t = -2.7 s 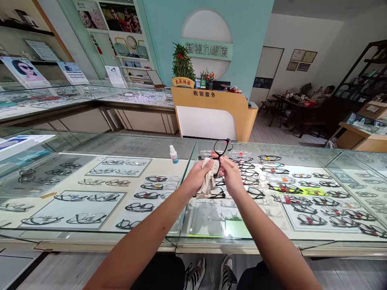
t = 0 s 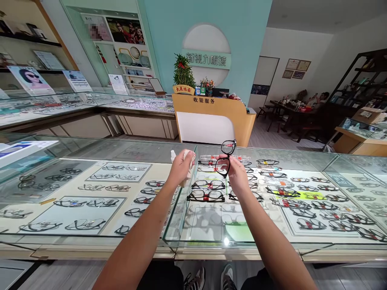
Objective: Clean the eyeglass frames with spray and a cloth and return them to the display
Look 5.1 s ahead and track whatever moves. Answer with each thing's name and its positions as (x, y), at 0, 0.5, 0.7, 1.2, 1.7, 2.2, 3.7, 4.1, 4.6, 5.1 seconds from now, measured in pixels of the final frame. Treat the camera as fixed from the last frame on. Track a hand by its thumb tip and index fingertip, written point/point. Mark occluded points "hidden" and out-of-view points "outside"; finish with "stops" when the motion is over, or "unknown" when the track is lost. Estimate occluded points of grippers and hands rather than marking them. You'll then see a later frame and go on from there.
black-framed eyeglasses: (226, 157) (222, 159) (222, 160) (225, 158) (222, 158) (217, 159) (223, 169) (218, 158) (222, 111) (224, 117)
beige cleaning cloth: (189, 165) (205, 168) (211, 179) (212, 172) (215, 175) (213, 177) hidden hidden hidden hidden
left hand: (194, 152)/(194, 157) (208, 160)/(203, 159) (215, 164)/(210, 163) (218, 169)/(219, 167) (220, 176)/(220, 177) (216, 170)/(216, 171) (219, 178)/(214, 157) (213, 166)/(200, 150) (213, 124)/(188, 95) (215, 130)/(194, 100)
right hand: (229, 157)/(220, 158) (223, 159)/(214, 161) (223, 159)/(215, 161) (224, 160)/(216, 159) (223, 160)/(216, 169) (218, 162)/(214, 172) (227, 170)/(225, 180) (232, 160)/(234, 147) (235, 129)/(255, 97) (236, 131)/(251, 104)

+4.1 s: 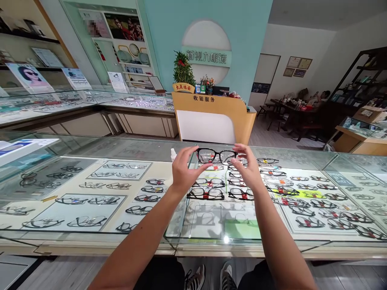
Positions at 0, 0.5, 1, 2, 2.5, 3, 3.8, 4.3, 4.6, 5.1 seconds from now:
black-framed eyeglasses: (217, 156) (222, 109) (224, 115) (219, 119) (222, 115) (220, 117) stops
left hand: (212, 164)/(199, 148) (213, 122)/(187, 93) (214, 129)/(194, 98) (219, 132)/(198, 106) (215, 127)/(198, 103) (215, 128)/(196, 106) (214, 129)/(197, 106) (214, 127)/(193, 105) (214, 127)/(195, 104) (214, 128)/(197, 105)
right hand: (232, 158)/(234, 146) (235, 127)/(255, 95) (236, 130)/(250, 103) (232, 133)/(239, 116) (233, 128)/(246, 106) (231, 128)/(242, 106) (229, 128)/(242, 109) (244, 119)/(243, 110) (245, 119)/(238, 113) (244, 119)/(233, 114)

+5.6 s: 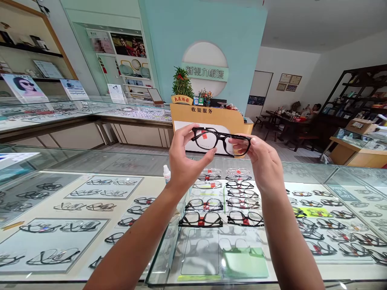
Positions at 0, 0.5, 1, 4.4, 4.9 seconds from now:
black-framed eyeglasses: (221, 141) (225, 151) (224, 153) (206, 193) (206, 193)
clear-framed eyeglasses: (207, 185) (207, 185) (207, 185) hidden (222, 149)
left hand: (215, 149)/(198, 126) (216, 156)/(215, 132) (219, 159)/(216, 132) unknown
right hand: (250, 140)/(234, 139) (231, 154)/(228, 153) (228, 157)/(227, 159) (206, 170)/(238, 174) (249, 144)/(247, 168)

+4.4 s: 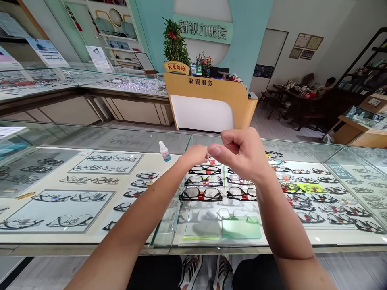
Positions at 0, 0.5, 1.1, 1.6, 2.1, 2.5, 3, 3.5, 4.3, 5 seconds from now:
clear-framed eyeglasses: hidden (222, 122) (219, 109) (225, 117) (222, 114) (215, 110) (214, 109) (213, 113) (214, 114) (198, 102)
right hand: (199, 148)/(240, 153) (260, 113)/(252, 146) (225, 127)/(243, 123) (224, 133)/(244, 129) (232, 127)/(247, 125) (247, 118)/(240, 110) (258, 113)/(252, 104) (215, 131)/(214, 120) (216, 135)/(220, 125) (218, 132)/(226, 130)

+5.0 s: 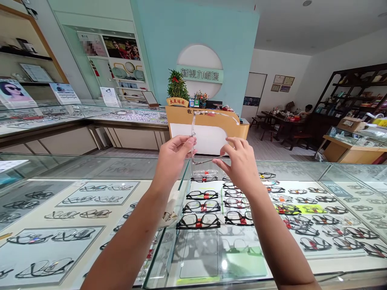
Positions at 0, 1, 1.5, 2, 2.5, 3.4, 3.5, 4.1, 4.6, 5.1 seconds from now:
clear-framed eyeglasses: (198, 139) (218, 154) (228, 173) (224, 173) (214, 178) (209, 181) (211, 180) (214, 178) stops
small spray bottle: (160, 176) (160, 176) (171, 178) (180, 179) (187, 190) (193, 198) (196, 200) (180, 179) (159, 178) (159, 178)
left hand: (195, 138)/(195, 141) (203, 159)/(208, 156) unknown
right hand: (214, 159)/(221, 156) (209, 171)/(208, 163) (223, 181)/(219, 179) (221, 183)/(216, 182) (212, 189)/(206, 190) (212, 189)/(203, 193) (216, 185)/(206, 189) (218, 183)/(208, 188) stops

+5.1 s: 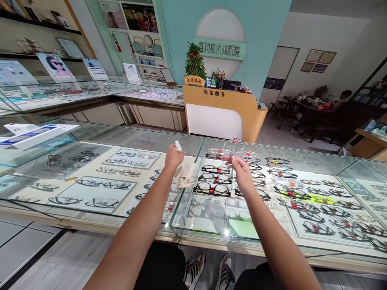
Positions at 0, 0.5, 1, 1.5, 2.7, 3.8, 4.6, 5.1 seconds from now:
beige cleaning cloth: (184, 176) (185, 180) (195, 157) (208, 160) (223, 172) stops
left hand: (184, 152)/(176, 146) (197, 171)/(190, 168) (194, 156)/(192, 156) (210, 151)/(210, 151) (226, 162)/(228, 168) (230, 171)/(230, 162) (225, 160)/(228, 163) (229, 163)/(227, 160)

